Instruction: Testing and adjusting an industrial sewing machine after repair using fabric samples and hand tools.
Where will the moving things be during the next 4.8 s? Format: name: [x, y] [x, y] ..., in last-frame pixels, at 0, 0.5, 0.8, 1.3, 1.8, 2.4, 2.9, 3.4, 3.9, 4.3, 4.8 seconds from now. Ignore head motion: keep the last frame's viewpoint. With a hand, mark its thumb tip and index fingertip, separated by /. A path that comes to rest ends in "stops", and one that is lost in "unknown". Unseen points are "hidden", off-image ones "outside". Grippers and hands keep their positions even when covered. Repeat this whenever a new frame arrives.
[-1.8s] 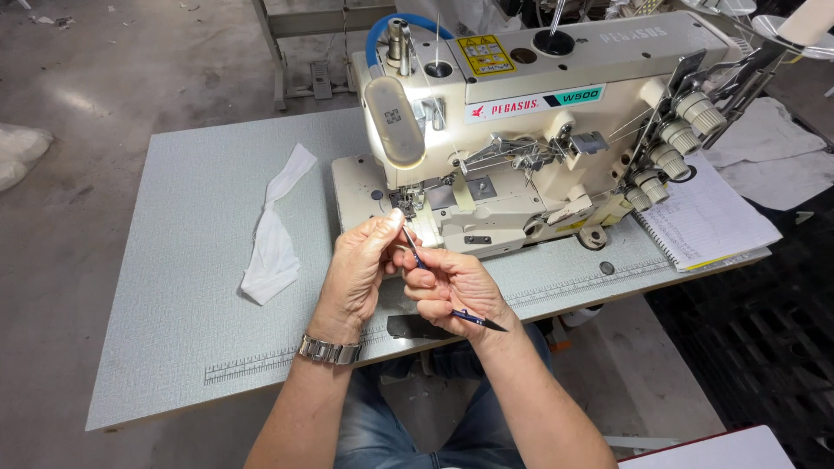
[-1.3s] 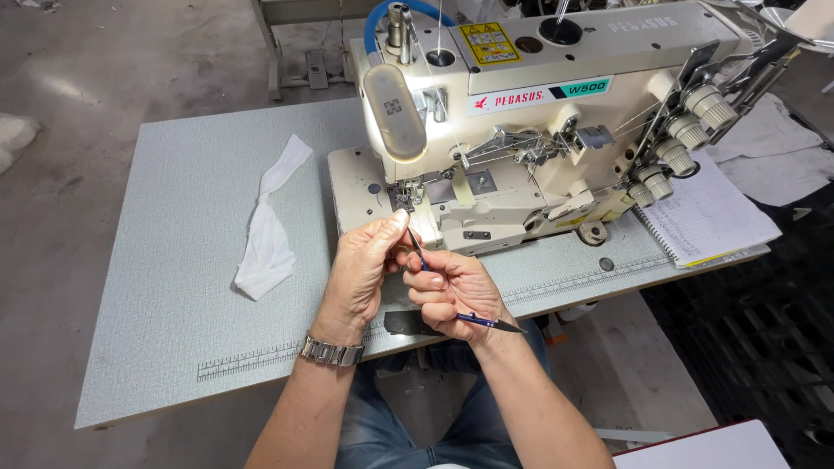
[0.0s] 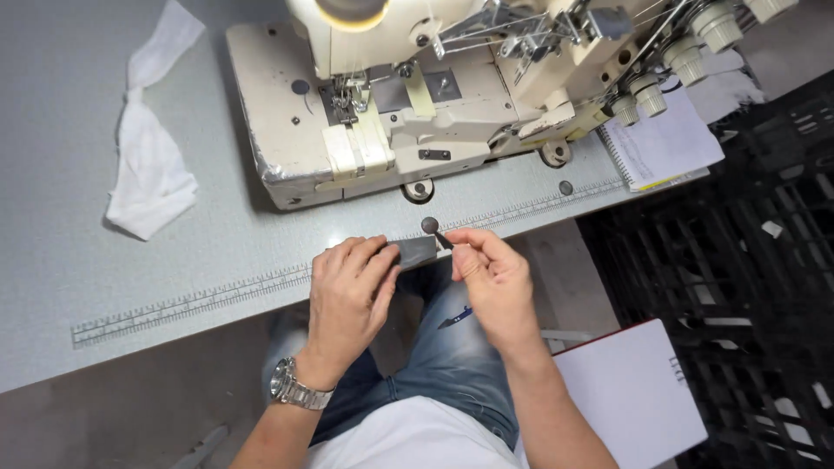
blue thread snips with black blades: [456, 276] [420, 280] [402, 262] stops
flat dark gray sharpening stone: [397, 255] [384, 252] [373, 253] stops
left hand: [398, 266]/[399, 250] [395, 268]/[384, 265] stops
right hand: [457, 245]/[448, 235] [418, 268]/[411, 256] [415, 269]/[401, 258] [413, 266]/[400, 256] [416, 269]/[402, 259] [410, 264]/[399, 254] [413, 270]/[402, 260] [416, 273]/[405, 263] [412, 267]/[401, 256] [411, 261]/[400, 251] [413, 269]/[402, 259]

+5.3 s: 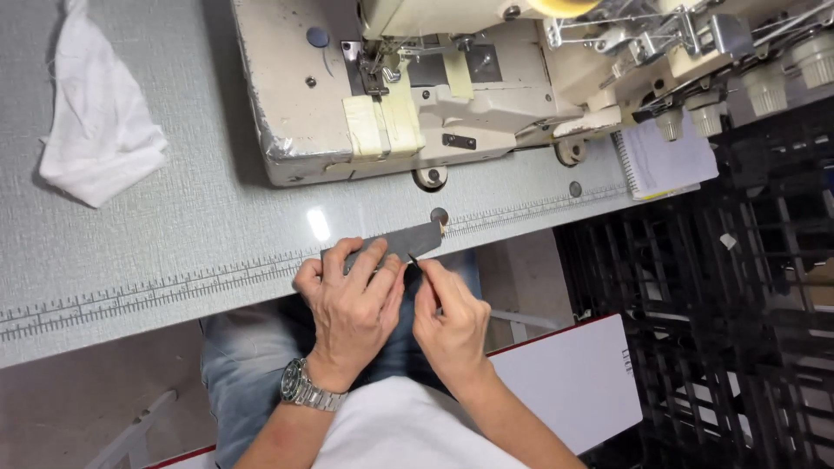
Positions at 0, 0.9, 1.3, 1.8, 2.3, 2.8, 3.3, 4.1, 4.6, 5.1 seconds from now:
blue thread snips with black blades: [414, 263] [408, 240] [417, 259] [414, 254] [412, 248] [409, 242] [407, 236] [475, 315] [440, 305] [432, 274]
left hand: [400, 264]/[397, 261] [400, 265]/[396, 263] [405, 263]/[399, 260] [402, 265]/[396, 262] [401, 266]/[396, 265] [399, 266]/[395, 262] [399, 266]/[394, 264] [417, 305]/[422, 299] [415, 299]/[419, 298] [396, 272]/[395, 264]
right hand: [430, 277]/[417, 265] [421, 252]/[410, 238] [431, 273]/[420, 261] [425, 267]/[415, 255] [421, 261]/[411, 247] [420, 253]/[411, 239] [421, 247]/[411, 235] [534, 286]/[525, 278] [448, 315]/[429, 299] [436, 271]/[425, 251]

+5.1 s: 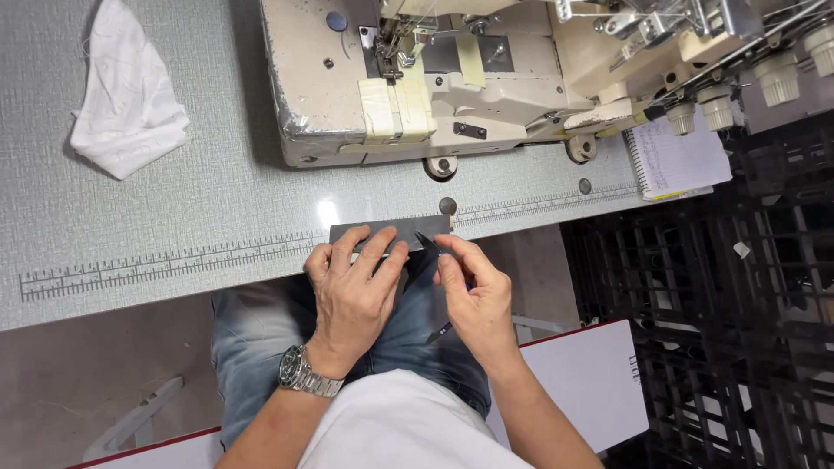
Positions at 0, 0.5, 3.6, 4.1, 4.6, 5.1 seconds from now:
blue thread snips with black blades: [440, 261] [422, 243] hidden hidden [424, 227] [437, 244]
flat dark gray sharpening stone: [391, 234] [388, 232] [332, 275] [332, 275] [332, 275] [386, 219]
left hand: [405, 256]/[405, 248] [412, 251]/[406, 248] outside unknown

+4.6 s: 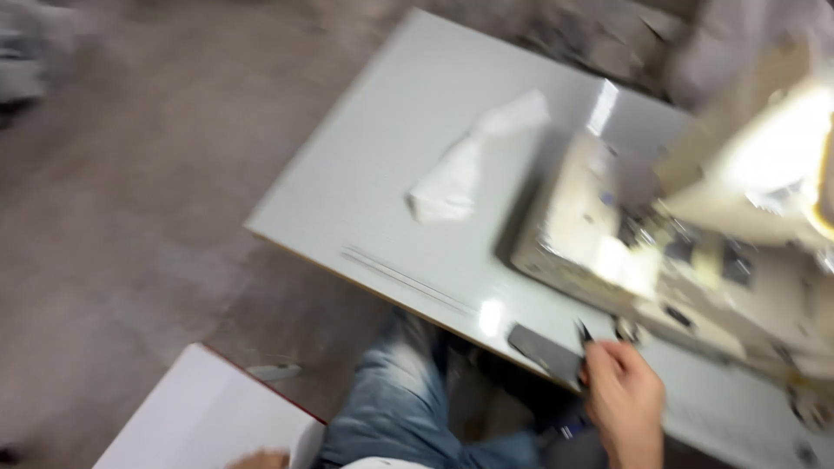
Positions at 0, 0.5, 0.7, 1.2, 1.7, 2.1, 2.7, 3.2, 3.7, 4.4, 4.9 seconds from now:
blue thread snips with black blades: [585, 365] [594, 384] [610, 393] [590, 375] [586, 349] [580, 354] [581, 346] [579, 353] [577, 358] [583, 353] [581, 348]
flat dark gray sharpening stone: [546, 354] [569, 333] [564, 330] [565, 327] [568, 326] [565, 325] stops
left hand: [281, 463]/[277, 461] [564, 369]/[569, 358] [564, 366]/[566, 356] [566, 365]/[568, 356] [567, 361]/[571, 355] [564, 362]/[571, 357] [563, 360]/[564, 356] [561, 356]/[565, 353] [557, 353]/[564, 352] [566, 363]/[569, 357] [560, 358]/[565, 356]
right hand: [593, 350]/[585, 354] [612, 336]/[607, 329] [622, 370]/[621, 352] [593, 367]/[588, 350] [592, 363]/[586, 346] [589, 370]/[583, 353] [589, 362]/[583, 345] [589, 369]/[583, 353] [586, 376]/[582, 359] [591, 369]/[584, 353] [593, 366]/[585, 350]

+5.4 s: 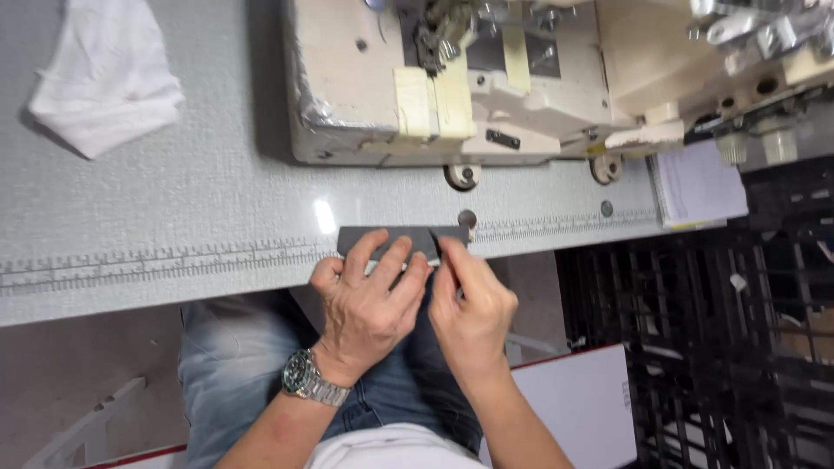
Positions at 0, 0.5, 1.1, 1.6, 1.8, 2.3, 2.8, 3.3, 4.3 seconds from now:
blue thread snips with black blades: [437, 244] [437, 250] [435, 237] [435, 251] [438, 265] [435, 253] [437, 243] [434, 237] [463, 329]
flat dark gray sharpening stone: [403, 241] [404, 238] [402, 240] [404, 240] [406, 239] [405, 238] [405, 239] [404, 238] [386, 210]
left hand: [419, 265]/[420, 261] [421, 265]/[420, 261] [422, 263]/[419, 261] [420, 261]/[417, 259] [421, 260]/[419, 262] [421, 262]/[418, 262] [422, 264]/[419, 260] [420, 263]/[417, 261] [394, 286]/[401, 255]
right hand: [454, 256]/[441, 243] [454, 262]/[442, 249] [453, 248]/[438, 238] [450, 264]/[442, 251] [452, 281]/[445, 265] [451, 270]/[443, 253] [454, 257]/[442, 241] [451, 251]/[438, 238] [455, 279]/[440, 283]

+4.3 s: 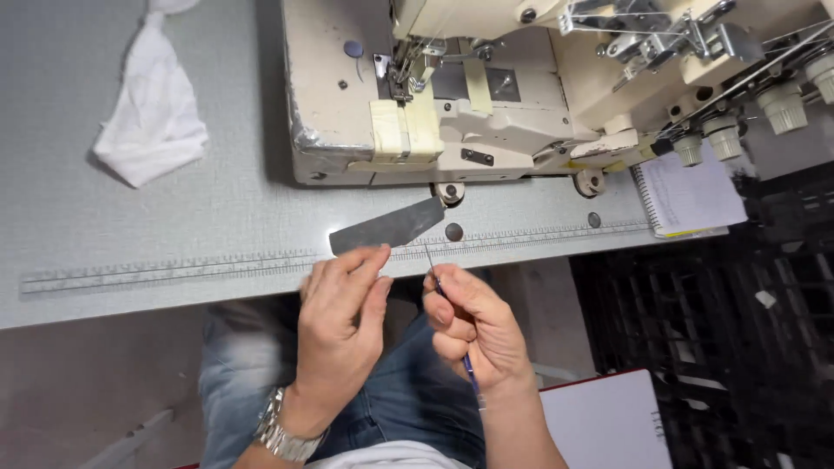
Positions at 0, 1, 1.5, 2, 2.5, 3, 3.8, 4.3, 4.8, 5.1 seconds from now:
blue thread snips with black blades: [453, 326] [392, 283] [379, 302] [377, 301] [370, 300] [383, 319] [548, 204] stops
large black metal scissors: hidden hidden hidden hidden hidden hidden [736, 120] [738, 117] [818, 99] outside
left hand: [383, 279]/[388, 251] [305, 236]/[308, 254] [300, 258]/[310, 273] [369, 296]/[366, 307] [355, 287]/[351, 288] [284, 254]/[287, 257] [363, 211]/[367, 181] [362, 198]/[369, 173] [337, 211]/[343, 189] [361, 239]/[358, 214]
right hand: [444, 280]/[431, 284] [410, 308]/[388, 274] [411, 298]/[378, 294] [403, 302]/[396, 303] [401, 301]/[395, 310] [414, 326]/[400, 322] [579, 216]/[583, 198] [758, 129]/[754, 113] outside outside

